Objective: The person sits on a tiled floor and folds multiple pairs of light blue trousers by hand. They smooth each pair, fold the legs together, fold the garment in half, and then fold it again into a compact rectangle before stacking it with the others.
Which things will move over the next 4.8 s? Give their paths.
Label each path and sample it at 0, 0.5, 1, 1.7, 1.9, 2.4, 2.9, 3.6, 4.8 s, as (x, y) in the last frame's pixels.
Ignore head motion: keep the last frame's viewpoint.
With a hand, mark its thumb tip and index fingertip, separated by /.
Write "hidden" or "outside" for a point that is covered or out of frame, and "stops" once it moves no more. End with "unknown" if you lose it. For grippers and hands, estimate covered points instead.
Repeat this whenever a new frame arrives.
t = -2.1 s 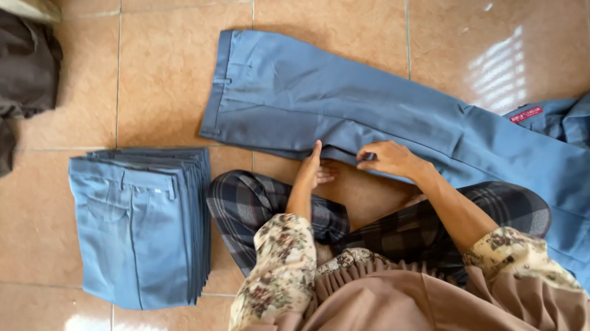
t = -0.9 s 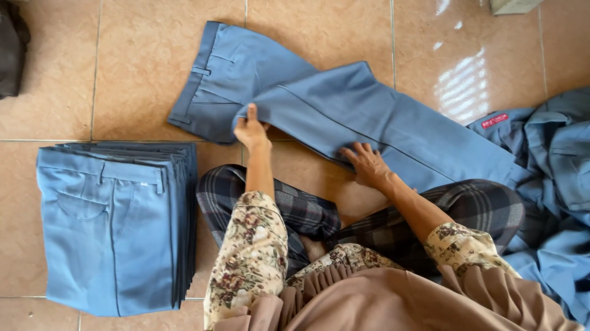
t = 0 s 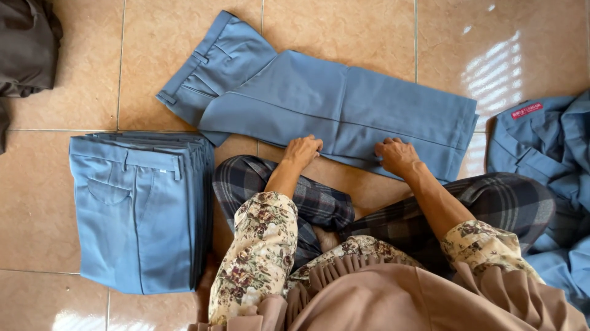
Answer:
light blue trousers: (327, 110) (324, 106) (327, 112) (329, 110) (347, 107) (397, 111) (328, 107) (369, 102) (346, 101)
left hand: (318, 156)/(318, 152) (316, 149)/(318, 145) (322, 157)/(321, 152) (349, 139)/(345, 121) (363, 134)/(356, 119) (428, 139)/(424, 128) (327, 120)/(312, 118) (349, 130)/(348, 111) (285, 112)/(279, 117)
right hand: (381, 163)/(379, 155) (392, 159)/(385, 152) (428, 139)/(426, 129) (454, 141)/(462, 135) (506, 97)/(513, 87) (552, 56)/(574, 34) (411, 103)/(421, 96) (469, 100)/(477, 77) (350, 147)/(358, 120)

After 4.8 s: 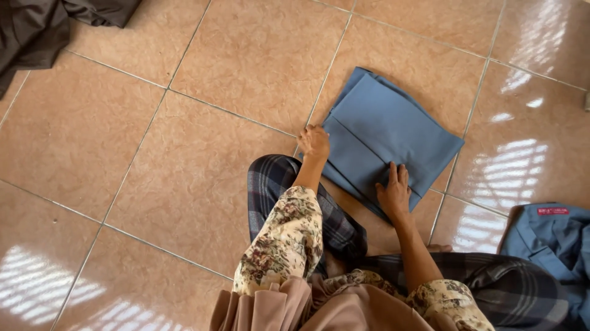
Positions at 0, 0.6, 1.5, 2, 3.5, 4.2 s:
light blue trousers: (387, 143) (380, 144) (384, 147) (352, 143) (375, 153) (167, 157)
left hand: (325, 132)/(318, 134) (345, 147)/(343, 137) (328, 153)/(310, 146) (329, 134)/(329, 135) (345, 165)/(337, 152) (146, 213)/(121, 215)
right hand: (377, 186)/(393, 164) (389, 189)/(397, 169) (361, 208)/(389, 178) (371, 204)/(374, 175) (436, 157)/(437, 148) (231, 119)/(246, 101)

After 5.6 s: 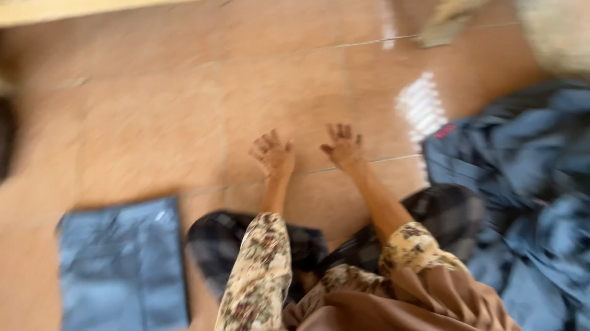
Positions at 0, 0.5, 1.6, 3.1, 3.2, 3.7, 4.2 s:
light blue trousers: (461, 156) (461, 156) (483, 146) (432, 153) (437, 147) (424, 153) (422, 157)
left hand: (288, 144)/(269, 133) (488, 173)/(481, 150) (426, 108)/(427, 112) (344, 186)/(350, 171) (340, 180)/(349, 173) (328, 169)/(323, 171) (319, 144)/(311, 147)
right hand: (320, 146)/(328, 125) (492, 163)/(519, 144) (475, 145)/(490, 108) (476, 150)/(471, 133) (474, 99)/(485, 79) (382, 134)/(390, 119) (388, 117)/(392, 115)

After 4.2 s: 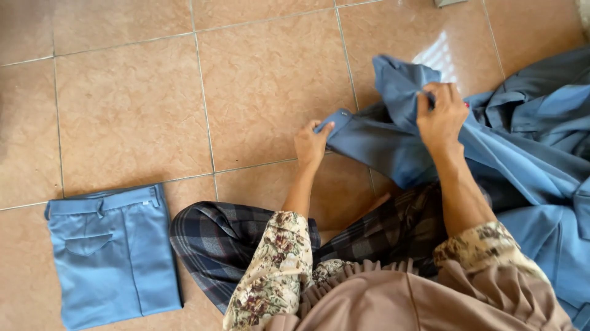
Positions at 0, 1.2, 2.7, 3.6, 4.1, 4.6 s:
light blue trousers: (447, 143) (390, 122) (303, 122) (244, 110) (268, 140) (264, 143)
left hand: (332, 124)/(323, 125) (279, 59)/(267, 34) (253, 127)/(262, 138) (71, 138)/(89, 135) (181, 170)/(159, 174) (267, 165)/(263, 148)
right hand: (417, 99)/(422, 97) (368, 153)/(376, 151) (309, 151)/(312, 150) (385, 126)/(366, 121) (385, 141)/(387, 132) (368, 147)/(386, 140)

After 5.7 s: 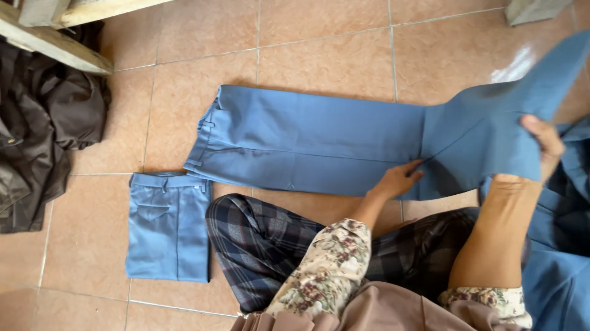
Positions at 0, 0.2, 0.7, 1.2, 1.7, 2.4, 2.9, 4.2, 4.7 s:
light blue trousers: (369, 143) (321, 139) (314, 144) (308, 144) (309, 149) (338, 156) (334, 153) (343, 149) (337, 151)
left hand: (420, 170)/(418, 161) (346, 144)/(352, 141) (306, 160)/(297, 152) (314, 151)/(305, 137) (315, 164)/(312, 147) (356, 182)/(350, 163) (362, 192)/(364, 190) (311, 111)/(305, 112) (302, 150)/(290, 144)
right hand: (486, 126)/(493, 104) (388, 156)/(393, 117) (380, 141)/(389, 126) (393, 149)/(401, 136) (410, 155)/(422, 142) (429, 137)/(439, 126) (296, 149)/(314, 124) (351, 163)/(354, 150) (347, 164)/(350, 151)

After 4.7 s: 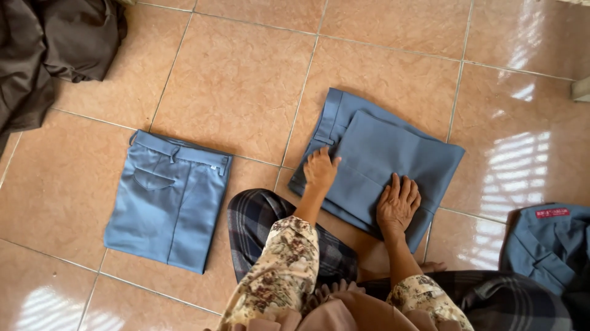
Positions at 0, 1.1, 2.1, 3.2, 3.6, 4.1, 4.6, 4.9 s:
light blue trousers: (380, 170) (368, 180) (361, 160) (338, 187) (136, 185) (160, 206) (153, 208) (146, 205)
left hand: (339, 156)/(328, 147) (332, 179)/(317, 172) (370, 216)/(362, 228) (281, 206)/(275, 194) (85, 241)/(71, 231) (160, 257)/(144, 262) (157, 254)/(121, 262) (167, 229)/(137, 227)
right hand: (389, 187)/(395, 174) (352, 236)/(384, 196) (384, 211)/(403, 202) (403, 139)/(396, 123) (195, 125)/(206, 102) (204, 181)/(214, 157) (203, 185)/(203, 157) (188, 216)/(175, 192)

